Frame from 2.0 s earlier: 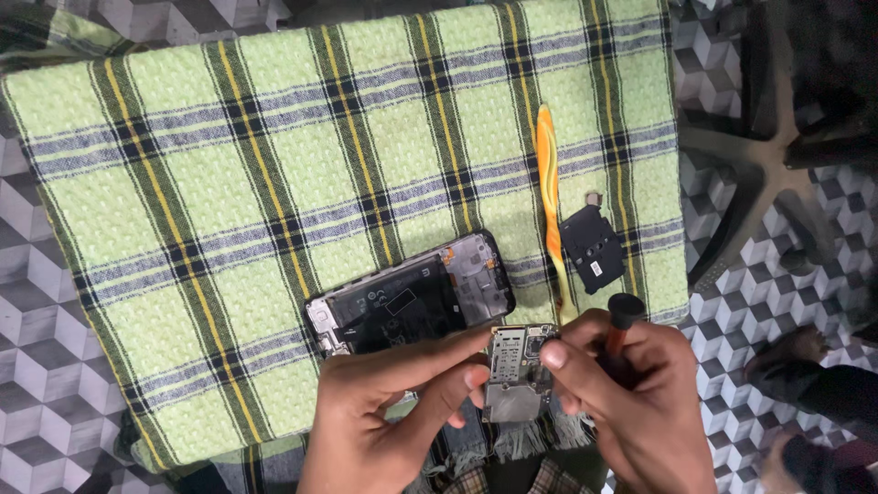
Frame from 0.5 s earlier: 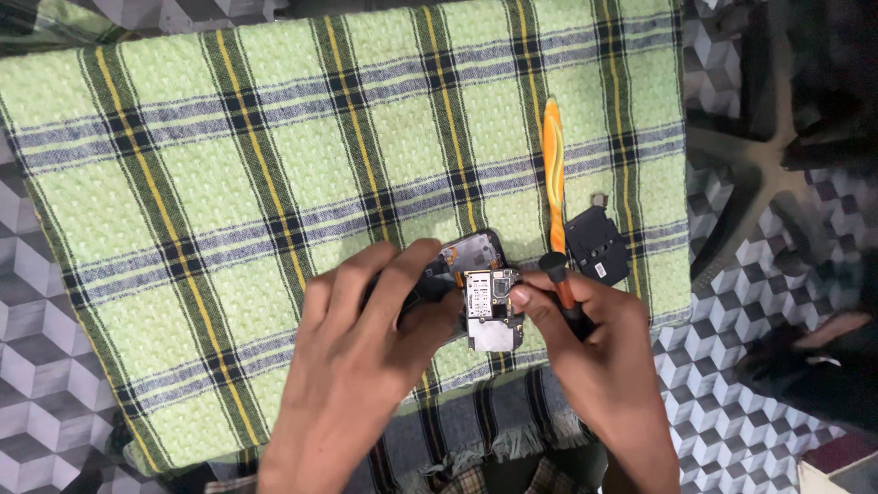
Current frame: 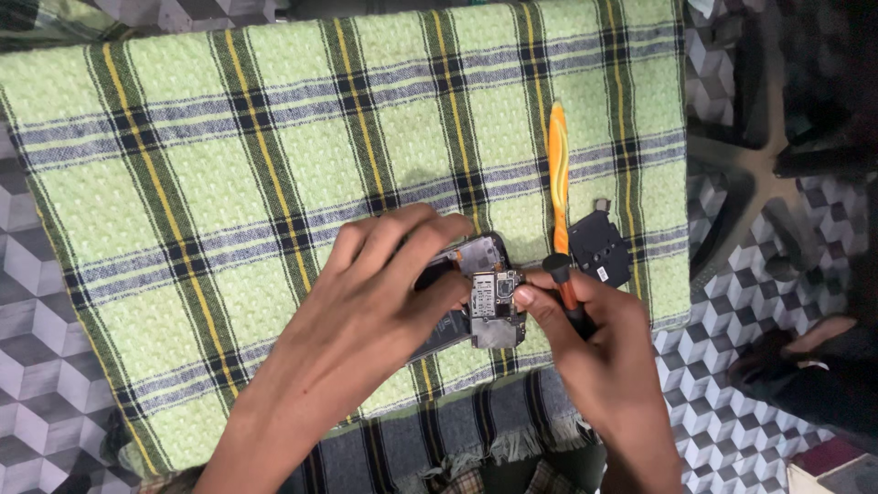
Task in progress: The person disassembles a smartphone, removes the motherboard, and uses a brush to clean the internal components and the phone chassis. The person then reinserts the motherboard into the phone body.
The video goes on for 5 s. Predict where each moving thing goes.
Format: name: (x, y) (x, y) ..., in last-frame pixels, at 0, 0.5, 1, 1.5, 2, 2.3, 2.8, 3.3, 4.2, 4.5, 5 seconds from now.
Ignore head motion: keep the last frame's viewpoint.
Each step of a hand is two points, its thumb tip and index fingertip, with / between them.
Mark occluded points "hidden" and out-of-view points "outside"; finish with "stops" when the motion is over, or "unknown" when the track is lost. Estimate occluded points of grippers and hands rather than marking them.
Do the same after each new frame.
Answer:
smartphone motherboard: (497, 307) (506, 323) (552, 388) (556, 408) (558, 422) (551, 419) (543, 412) (546, 403) (550, 425) (548, 410) (548, 412)
black and orange screwdriver: (568, 294) (581, 298) (599, 327) (595, 345) (620, 357) (626, 350) (656, 411) (659, 398) (662, 437) (662, 429) (670, 429)
left hand: (424, 311)/(440, 296) (433, 371)/(434, 346) (548, 420)/(531, 354) (556, 427)/(520, 379) (539, 438)/(512, 397) (530, 438)/(502, 398) (511, 421)/(485, 385) (495, 401)/(491, 381) (481, 409)/(488, 399) (483, 401)/(485, 387) (489, 407)/(494, 379)
right hand: (525, 301)/(520, 287) (540, 308)/(539, 294) (561, 342)/(540, 354) (560, 365)/(540, 350) (588, 385)/(594, 355) (592, 385)/(565, 376) (593, 405)/(572, 388) (597, 395)/(590, 387) (588, 441)/(562, 410) (591, 439)/(568, 408) (596, 445)/(584, 396)

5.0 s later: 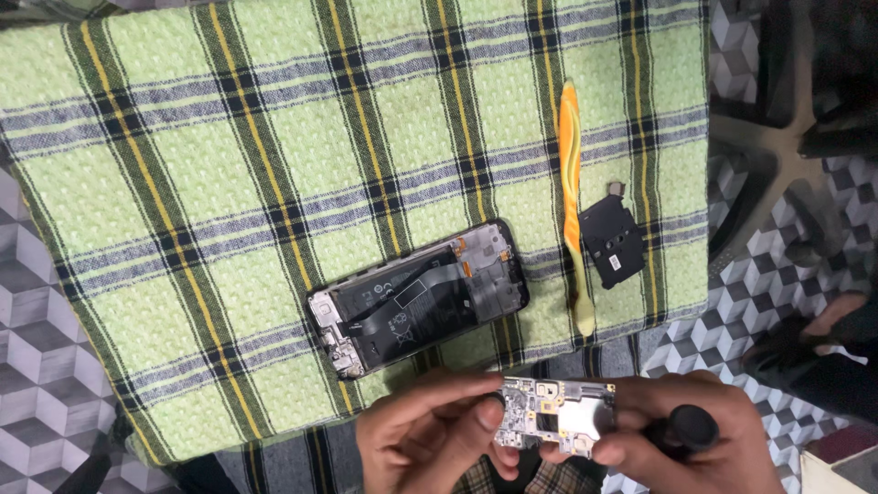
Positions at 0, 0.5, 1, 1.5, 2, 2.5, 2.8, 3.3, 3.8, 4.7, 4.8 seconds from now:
smartphone motherboard: (553, 413) (534, 408) (516, 414) (460, 446) (561, 328) (527, 299) (529, 292) (542, 300) (560, 320) (498, 287) (497, 290)
black and orange screwdriver: (682, 432) (649, 402) (614, 407) (592, 383) (648, 328) (634, 317) (632, 316) (637, 327) (651, 341) (564, 268) (573, 273)
left hand: (491, 409)/(496, 380) (465, 412)/(480, 393) (453, 411)/(462, 381) (461, 448)/(447, 426) (443, 346)/(467, 318) (429, 316)/(443, 293) (417, 318)/(436, 299) (414, 306)/(443, 274) (467, 322)/(450, 283) (457, 319)/(456, 292) (456, 316)/(453, 301)
right hand: (602, 447)/(590, 394) (594, 406)/(591, 404) (557, 419)/(539, 426) (539, 389)/(531, 364) (571, 331)/(575, 308) (553, 313)/(576, 287) (552, 315)/(565, 271) (547, 335)/(561, 312) (562, 331)/(572, 314) (508, 274)/(521, 246) (513, 282)/(522, 254)

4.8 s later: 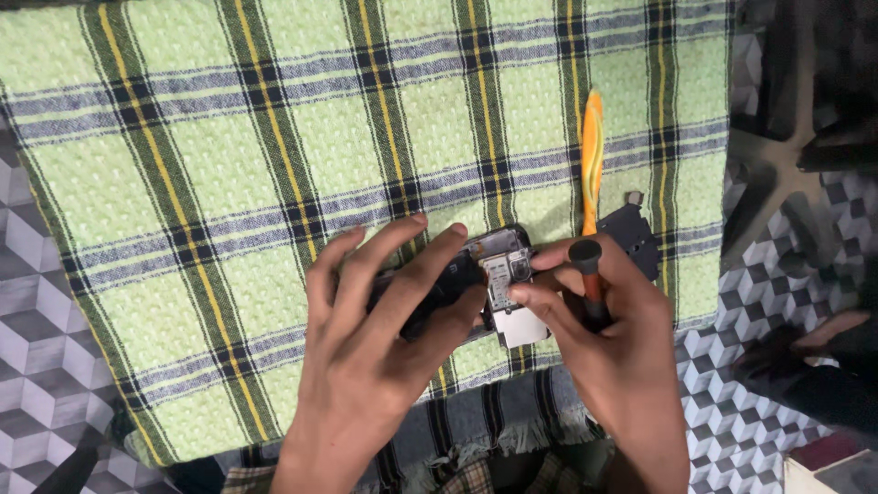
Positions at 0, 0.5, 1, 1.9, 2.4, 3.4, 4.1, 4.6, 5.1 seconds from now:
smartphone motherboard: (514, 298) (515, 303) (517, 294) (510, 291) (519, 284) (513, 279) stops
black and orange screwdriver: (591, 284) (596, 292) (583, 266) (602, 270) (619, 271) (612, 270) (595, 268) (581, 264) (587, 264)
left hand: (477, 323)/(476, 309) (476, 320)/(468, 327) (470, 316)/(464, 319) (471, 317)/(467, 303) (455, 294)/(454, 276) (468, 326)/(482, 318) (470, 340)/(472, 333) (471, 338)/(468, 339) (477, 336)/(475, 335)
right hand: (531, 290)/(540, 263) (526, 301)/(542, 259) (533, 288)/(524, 239) (534, 290)/(540, 237) (543, 289)/(544, 230) (528, 290)/(543, 228) (515, 277)/(530, 223) (512, 273)/(518, 216) (511, 274)/(512, 213)

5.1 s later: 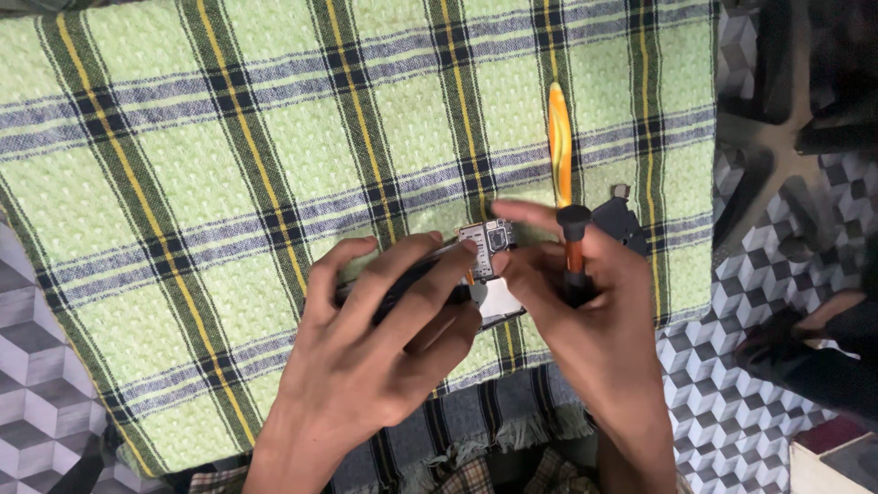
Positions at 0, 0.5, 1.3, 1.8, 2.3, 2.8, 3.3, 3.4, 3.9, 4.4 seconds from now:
smartphone motherboard: (492, 270) (504, 277) (517, 272) (500, 265) (489, 260) stops
black and orange screwdriver: (575, 255) (589, 268) (613, 283) (594, 223) (561, 218) (564, 227) stops
left hand: (463, 332)/(461, 331) (478, 335)/(461, 310) (464, 321)/(465, 311) (462, 315)/(457, 305) (448, 321)/(461, 296) (450, 335)/(461, 302) (452, 333)/(462, 305) (453, 330)/(463, 305) (452, 326)/(459, 302) (478, 322)/(464, 303)
right hand: (497, 268)/(496, 204) (528, 269)/(507, 240) (535, 354)/(529, 283) (514, 269)/(518, 204) (511, 255)/(507, 209) (505, 256)/(498, 206) stops

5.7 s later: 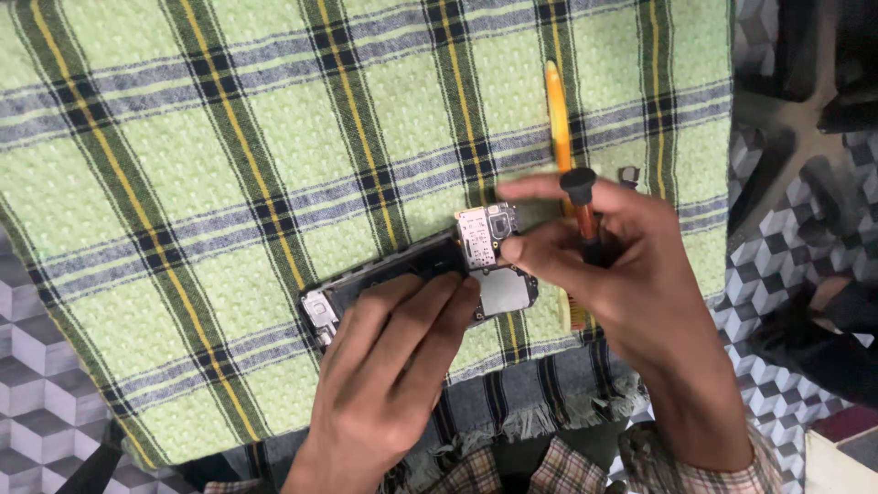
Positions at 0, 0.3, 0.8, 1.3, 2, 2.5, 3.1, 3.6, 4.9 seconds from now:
smartphone motherboard: (495, 261) (500, 267) (535, 225) (529, 258) (566, 369) (563, 401) (556, 394) (555, 387) (527, 364)
black and orange screwdriver: (586, 220) (590, 238) (573, 303) (571, 329) (669, 454) (666, 465) (662, 476) (658, 468) (607, 413)
left hand: (454, 328)/(459, 290) (453, 322)/(460, 289) (429, 270)/(430, 254) (421, 266)/(421, 250) (425, 275)/(431, 254) (429, 278)/(436, 262) (432, 277)/(437, 258) (432, 279)/(437, 260) (428, 296)/(442, 267)
right hand: (518, 257)/(508, 198) (540, 263)/(520, 242) (552, 270)/(542, 240) (528, 268)/(535, 257) (561, 397)/(587, 396) (568, 446)/(579, 430) (578, 429)/(588, 410) (583, 430)/(576, 401) (536, 363)/(538, 368)

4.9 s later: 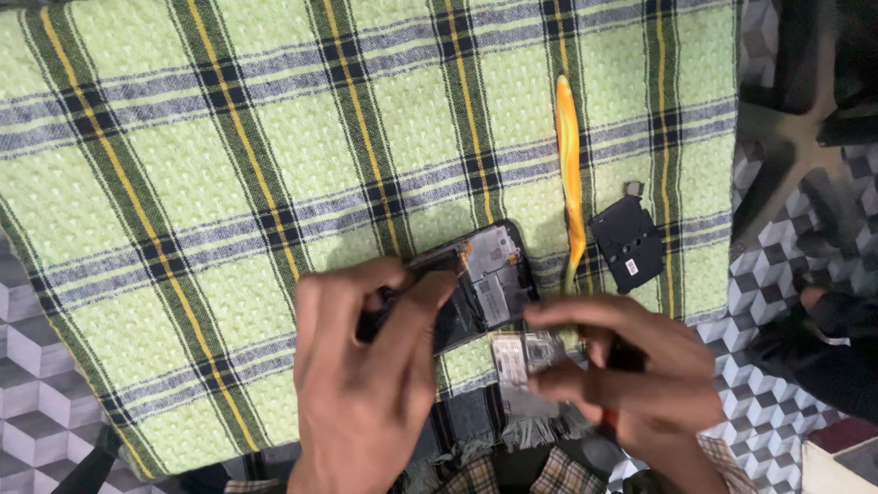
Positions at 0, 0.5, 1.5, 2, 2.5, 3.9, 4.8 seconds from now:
smartphone motherboard: (530, 373) (510, 313) (525, 279) (531, 266) (578, 263) (517, 279) (498, 263)
black and orange screwdriver: (609, 423) (577, 353) (596, 377) (601, 382) (670, 366) (602, 358) (637, 278)
left hand: (430, 304)/(445, 276) (467, 330)/(455, 291) (440, 334)/(454, 301) (444, 332)/(455, 302) (443, 332)/(457, 303) (455, 318)/(461, 306) (458, 318)/(455, 284)
right hand: (538, 372)/(540, 377) (582, 341)/(526, 301) (551, 306)/(530, 284) (553, 327)/(561, 298) (603, 301)/(620, 272) (536, 335)/(541, 299) (530, 294)/(539, 252)

